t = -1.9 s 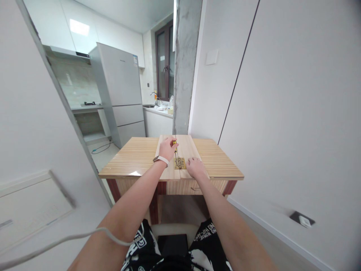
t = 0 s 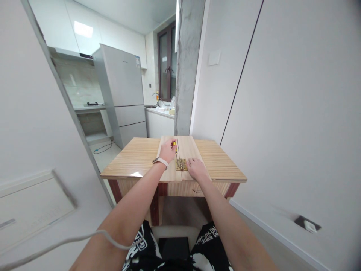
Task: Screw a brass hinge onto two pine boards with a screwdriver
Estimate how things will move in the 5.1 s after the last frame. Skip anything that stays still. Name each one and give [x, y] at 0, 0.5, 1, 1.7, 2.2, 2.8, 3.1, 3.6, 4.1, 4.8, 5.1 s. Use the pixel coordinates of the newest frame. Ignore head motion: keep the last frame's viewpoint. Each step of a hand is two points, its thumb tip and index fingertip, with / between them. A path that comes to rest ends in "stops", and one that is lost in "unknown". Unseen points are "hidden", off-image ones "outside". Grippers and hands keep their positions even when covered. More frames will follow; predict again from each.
right hand: [186, 162]/[188, 163] [180, 169]/[182, 162] stops

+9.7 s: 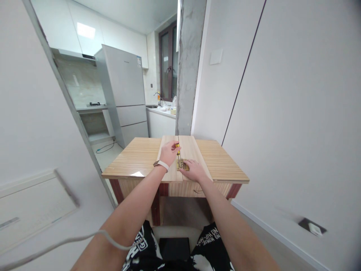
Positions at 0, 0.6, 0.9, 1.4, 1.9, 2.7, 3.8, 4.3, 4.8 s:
right hand: [180, 169]/[183, 162] [180, 169]/[183, 162] [180, 169]/[183, 162] [180, 169]/[183, 162] [181, 170]/[183, 162] [180, 169]/[183, 162] [180, 169]/[183, 162] [180, 169]/[183, 161] [179, 148]/[178, 142]

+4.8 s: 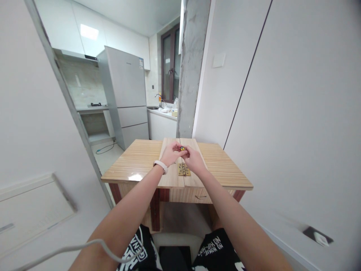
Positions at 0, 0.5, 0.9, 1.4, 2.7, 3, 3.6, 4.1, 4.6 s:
yellow and black screwdriver: [183, 152] [201, 158] [201, 161] [203, 161] [197, 153] [195, 153] [191, 152] stops
small metal screw: hidden [169, 162] [169, 161] [187, 165] [189, 168] stops
left hand: [187, 152]/[183, 149] [166, 164]/[171, 163] [169, 162]/[169, 164] [188, 165]/[188, 164] [189, 169]/[189, 169] stops
right hand: [182, 154]/[181, 148] [198, 156]/[198, 146] [199, 160]/[198, 151] [201, 160]/[200, 152] [196, 151]/[196, 144] [193, 152]/[194, 145] [192, 149]/[188, 145] [189, 148]/[189, 146] [189, 147]/[185, 144]

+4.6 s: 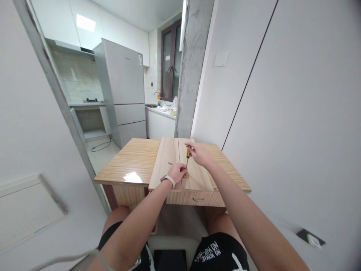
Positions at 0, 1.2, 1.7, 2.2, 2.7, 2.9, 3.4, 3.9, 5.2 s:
left hand: [187, 171]/[187, 172] [188, 170]/[189, 171] [185, 184]/[182, 168] stops
right hand: [189, 149]/[185, 145] [192, 148]/[188, 148] [190, 149]/[190, 149] [187, 152]/[185, 153] [188, 150]/[188, 153] [192, 153]/[189, 153] [188, 153]/[189, 155] [184, 156]/[187, 156] [188, 155]/[187, 154]

